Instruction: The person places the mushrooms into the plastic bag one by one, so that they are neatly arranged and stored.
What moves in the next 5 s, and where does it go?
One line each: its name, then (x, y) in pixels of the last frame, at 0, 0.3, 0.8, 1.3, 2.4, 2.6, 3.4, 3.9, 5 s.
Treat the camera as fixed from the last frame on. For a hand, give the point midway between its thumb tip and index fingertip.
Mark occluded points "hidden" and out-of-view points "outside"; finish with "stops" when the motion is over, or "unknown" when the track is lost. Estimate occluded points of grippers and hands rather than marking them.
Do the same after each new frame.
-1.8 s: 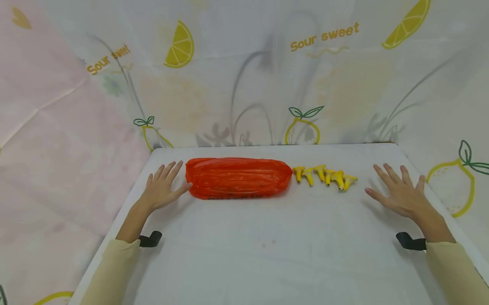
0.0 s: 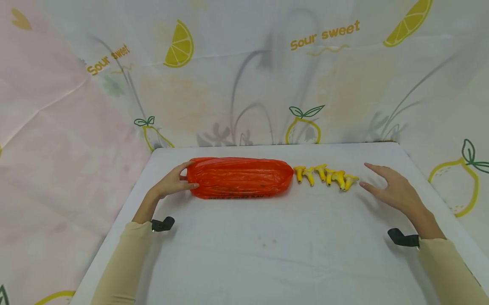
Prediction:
small yellow mushroom: (349, 181) (349, 181) (349, 181) (349, 182) (355, 181) (352, 179) (325, 169) (307, 168) (273, 168)
right hand: (360, 175) (359, 177) (355, 179) (353, 181) (360, 179) (357, 177) (328, 169) (310, 165) (276, 165)

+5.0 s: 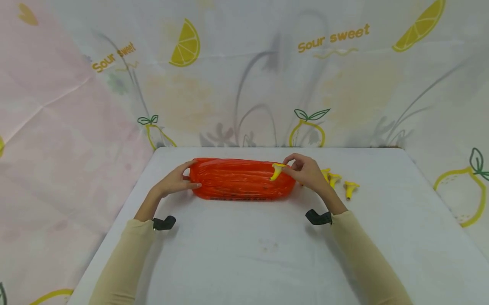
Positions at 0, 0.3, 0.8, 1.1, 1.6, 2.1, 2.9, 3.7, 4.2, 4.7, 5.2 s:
small yellow mushroom: (277, 170) (268, 170) (254, 171) (246, 172) (235, 171) (224, 171) (212, 172) (209, 174) (210, 174) stops
right hand: (279, 167) (271, 168) (255, 168) (247, 168) (234, 168) (224, 168) (212, 168) (208, 168) (212, 168) (225, 170) (240, 168)

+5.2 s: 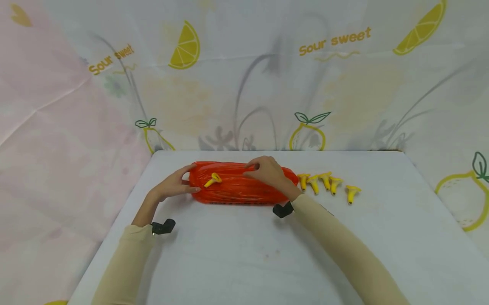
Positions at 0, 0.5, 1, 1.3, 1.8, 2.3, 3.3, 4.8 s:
right hand: (240, 172) (259, 170) (281, 169) (292, 171) (312, 174) (327, 177) (344, 188) (349, 187)

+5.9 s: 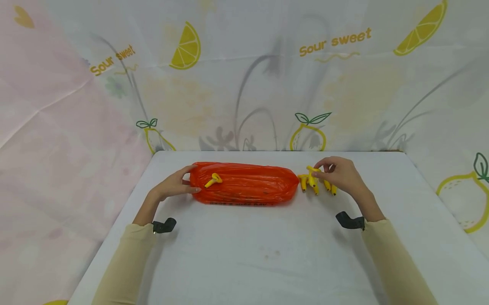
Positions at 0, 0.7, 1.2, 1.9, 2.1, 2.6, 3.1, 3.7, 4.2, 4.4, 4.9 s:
small yellow mushroom: (312, 175) (286, 175) (268, 175) (246, 177) (240, 178) (228, 179) stops
right hand: (312, 174) (285, 172) (267, 173) (244, 175) (238, 176) (226, 176) (221, 175) (222, 177) (224, 176) (230, 173) (248, 170)

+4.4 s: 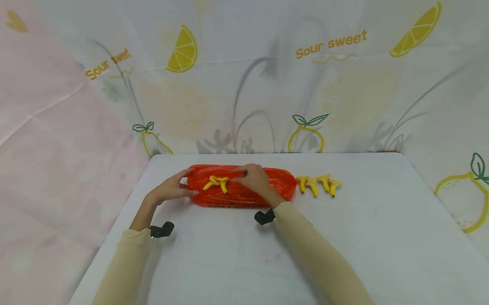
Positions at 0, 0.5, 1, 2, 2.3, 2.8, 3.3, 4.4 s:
right hand: (228, 176) (246, 173) (258, 170) (289, 167) (299, 170) (316, 173) (327, 180) (334, 185)

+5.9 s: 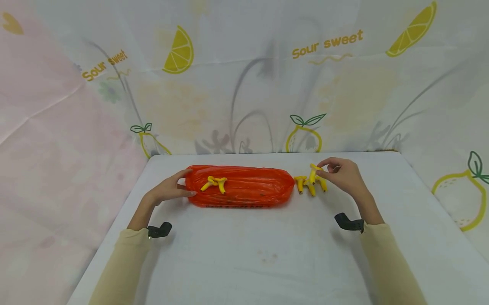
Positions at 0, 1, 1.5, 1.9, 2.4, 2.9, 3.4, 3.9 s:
small yellow mushroom: (313, 172) (286, 171) (274, 170) (263, 173) (252, 175) (241, 178) (232, 180) (230, 182)
right hand: (315, 171) (288, 168) (275, 168) (263, 171) (252, 172) (239, 175) (230, 178) (226, 179)

